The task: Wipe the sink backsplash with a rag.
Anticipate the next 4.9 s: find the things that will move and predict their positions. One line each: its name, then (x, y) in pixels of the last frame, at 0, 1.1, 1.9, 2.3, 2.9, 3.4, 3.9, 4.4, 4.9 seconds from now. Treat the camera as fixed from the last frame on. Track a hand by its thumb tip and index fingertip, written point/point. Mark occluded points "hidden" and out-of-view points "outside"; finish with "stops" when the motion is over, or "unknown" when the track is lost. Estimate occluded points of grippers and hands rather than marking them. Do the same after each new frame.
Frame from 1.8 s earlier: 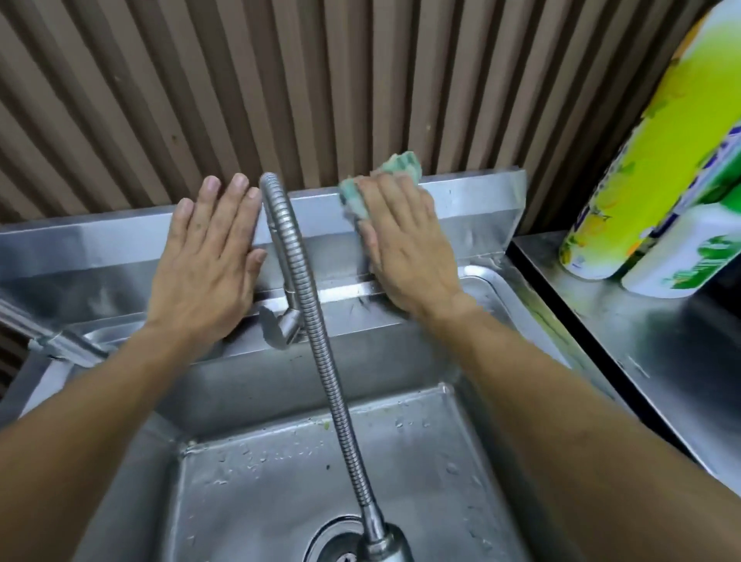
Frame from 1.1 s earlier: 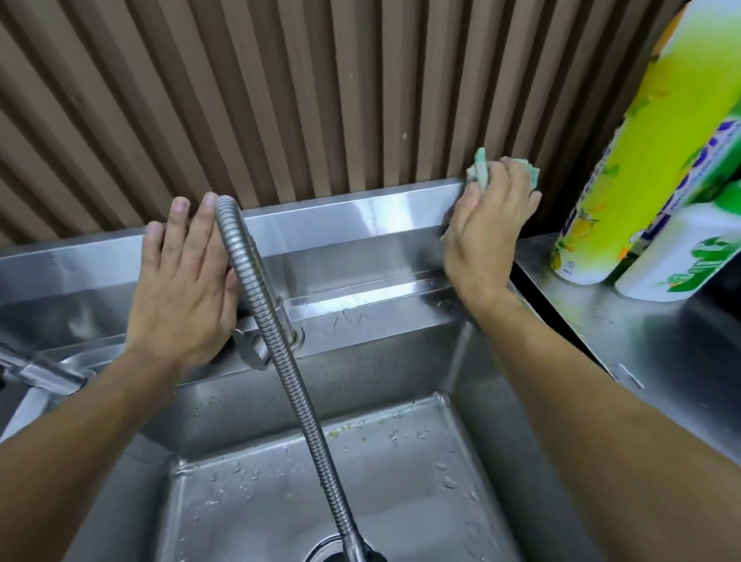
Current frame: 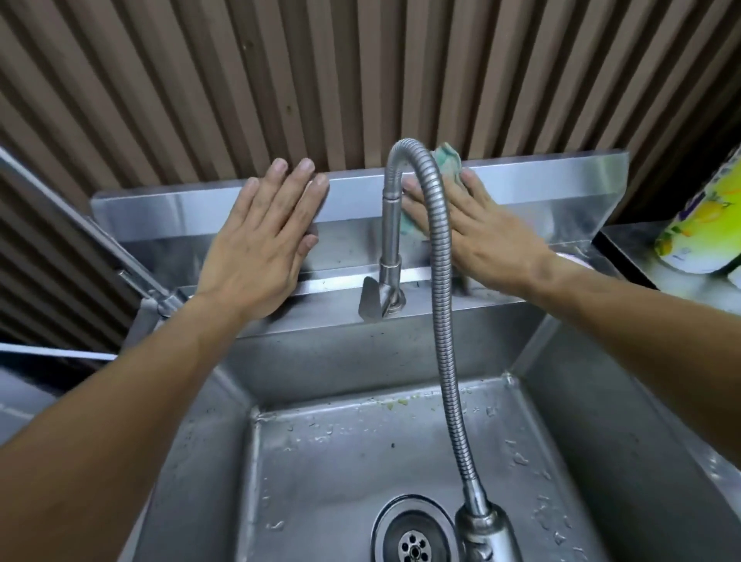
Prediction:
light green rag: (440, 174) (410, 220) (366, 232) (412, 252) (422, 279) (356, 389) (299, 275) (342, 269) (327, 281)
left hand: (308, 229)/(312, 174) (308, 293)/(309, 234) (308, 293)/(310, 235) (308, 294)/(309, 234) (306, 294)/(307, 235) (246, 235)/(275, 163) (235, 243)/(273, 179) (254, 250)/(265, 191) (255, 253)/(265, 189)
right hand: (441, 227)/(411, 191) (422, 259)/(394, 217) (408, 253)/(366, 239) (410, 296)/(380, 302) (426, 307)/(409, 300) (356, 432)/(355, 359) (312, 308)/(327, 266) (315, 302)/(340, 263) (286, 321)/(310, 286)

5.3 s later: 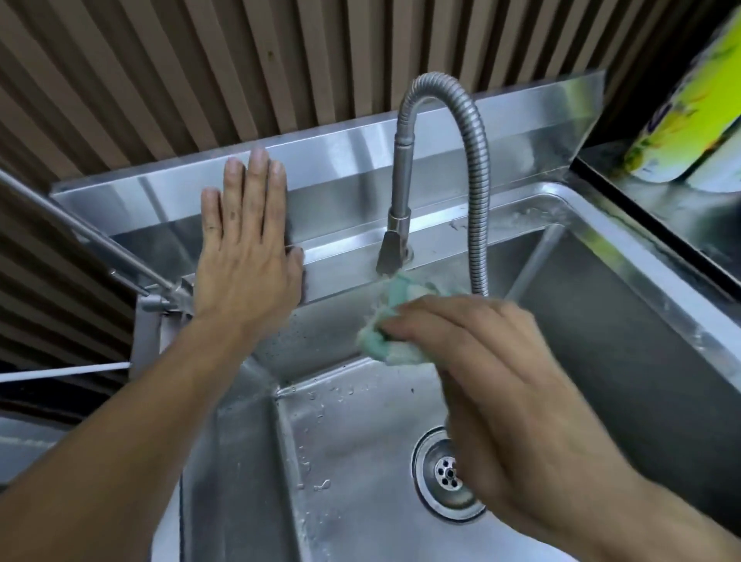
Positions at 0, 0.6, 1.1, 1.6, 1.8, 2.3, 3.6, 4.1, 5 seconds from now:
light green rag: (396, 322) (428, 214) (478, 190) (495, 188) (513, 187) (507, 190) (559, 109) (579, 93) (520, 181)
left hand: (292, 242)/(270, 160) (364, 190)/(395, 137) (362, 187)/(392, 137) (394, 173)/(422, 127) (415, 158)/(456, 116) (457, 150)/(505, 108) (458, 146)/(502, 97) (457, 148)/(500, 98) (454, 153)/(501, 116)
right hand: (463, 372)/(396, 326) (425, 240)/(407, 221) (474, 210)/(461, 208) (490, 218)/(486, 190) (482, 207)/(505, 183) (512, 206)/(507, 188) (527, 130)/(540, 84) (563, 97)/(569, 71) (505, 215)/(492, 186)

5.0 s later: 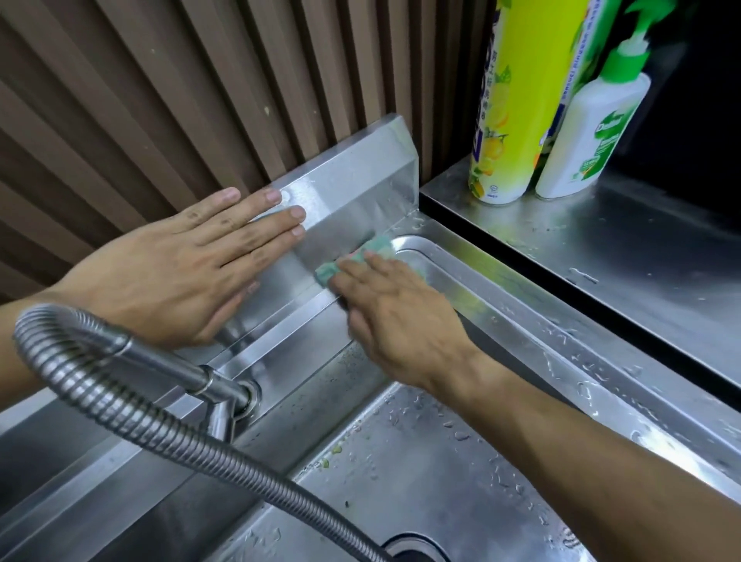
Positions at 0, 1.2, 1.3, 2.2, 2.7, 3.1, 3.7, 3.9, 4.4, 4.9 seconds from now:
light green rag: (359, 257) (365, 277) (392, 248) (325, 210) (406, 211) (415, 240) (451, 245) (406, 281) (394, 248) (431, 228)
left hand: (253, 273)/(293, 211) (253, 275)/(293, 213) (252, 274)/(291, 212) (250, 258)/(272, 182) (319, 233)/(360, 171) (366, 215)/(402, 148) (367, 207)/(405, 144) (367, 209)/(402, 149) (299, 254)/(343, 200) (308, 250)/(362, 191)
right hand: (353, 306)/(334, 268) (353, 321)/(342, 290) (381, 287)/(371, 268) (300, 263)/(293, 197) (403, 247)/(382, 209) (396, 267)/(387, 245) (420, 271)/(420, 244) (353, 297)/(361, 258) (379, 284)/(375, 253) (398, 251)/(402, 211)

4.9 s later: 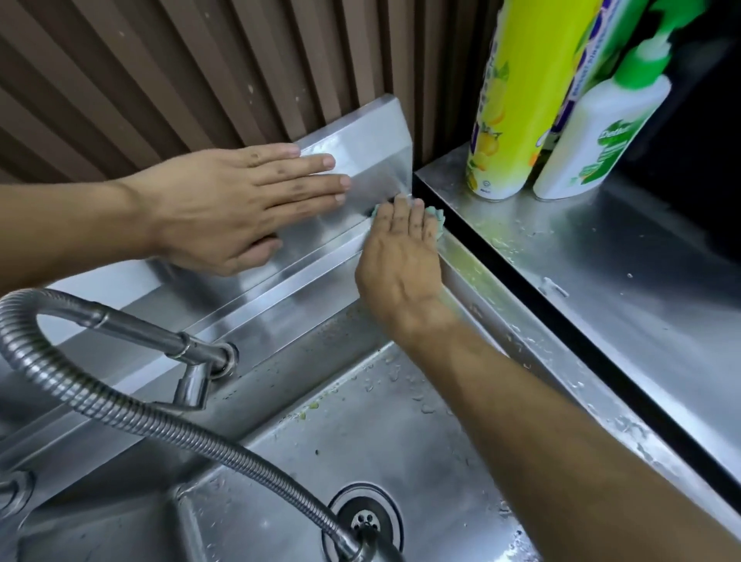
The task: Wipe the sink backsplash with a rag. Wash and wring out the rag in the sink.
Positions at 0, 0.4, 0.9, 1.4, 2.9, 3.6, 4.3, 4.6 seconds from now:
light green rag: (419, 217) (423, 226) (445, 257) (487, 285) (553, 358) (673, 487) (681, 545) outside
left hand: (286, 234)/(344, 179) (375, 214)/(424, 160) (413, 238)/(421, 193) (413, 241)/(427, 198) (504, 324)/(517, 280) (545, 401)/(563, 341) (594, 443)/(606, 376) (598, 445)/(609, 376)
right hand: (382, 237)/(393, 196) (410, 259)/(430, 232) (461, 294)/(459, 251) (468, 316)/(475, 263) (537, 403)/(561, 346) (654, 553)/(681, 476) outside/(700, 491) outside

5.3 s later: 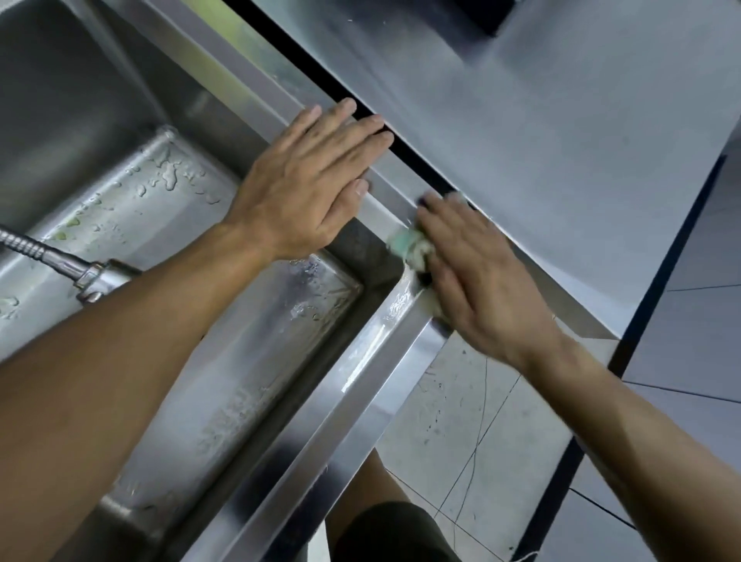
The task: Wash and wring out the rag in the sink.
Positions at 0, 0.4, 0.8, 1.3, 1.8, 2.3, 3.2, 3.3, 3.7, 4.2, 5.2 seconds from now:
light green rag: (417, 251) (426, 254) (440, 260) (373, 345) (349, 328) (400, 263) (175, 50) (150, 31) outside (87, 230) (201, 281)
left hand: (361, 173)/(381, 122) (354, 167)/(378, 120) (354, 167)/(376, 120) (354, 163)/(376, 117) (353, 164)/(374, 119) (331, 158)/(346, 104) outside outside (54, 52)/outside outside (111, 291)/(140, 289)
right hand: (434, 255)/(424, 210) (448, 264)/(440, 215) (460, 278)/(447, 233) (368, 395)/(345, 348) (348, 376)/(337, 320) (421, 269)/(400, 227) (190, 48)/(176, 32) (168, 29)/(155, 18) outside (84, 214)/(80, 232) (155, 277)/(146, 296)

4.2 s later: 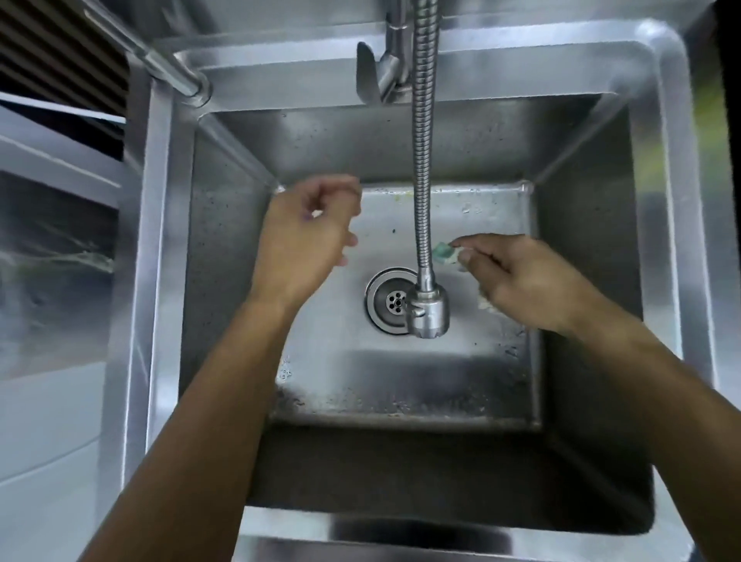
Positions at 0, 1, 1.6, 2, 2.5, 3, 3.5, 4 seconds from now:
light green rag: (453, 256) (462, 331) (414, 356) (410, 351) (412, 385) (408, 339) (422, 377) (425, 392)
left hand: (348, 189)/(367, 190) (411, 285)/(422, 294) (407, 352)/(407, 332) (403, 323)/(399, 321) (401, 329)/(406, 344) (399, 315)/(392, 315) (415, 330)/(413, 338) (375, 171)/(385, 185)
right hand: (465, 251)/(445, 250) (439, 298)/(421, 303) (426, 327)/(425, 337) (418, 338)/(410, 335) (422, 346)/(410, 360) (430, 330)/(420, 322) (443, 341)/(436, 351) (444, 379)/(407, 370)

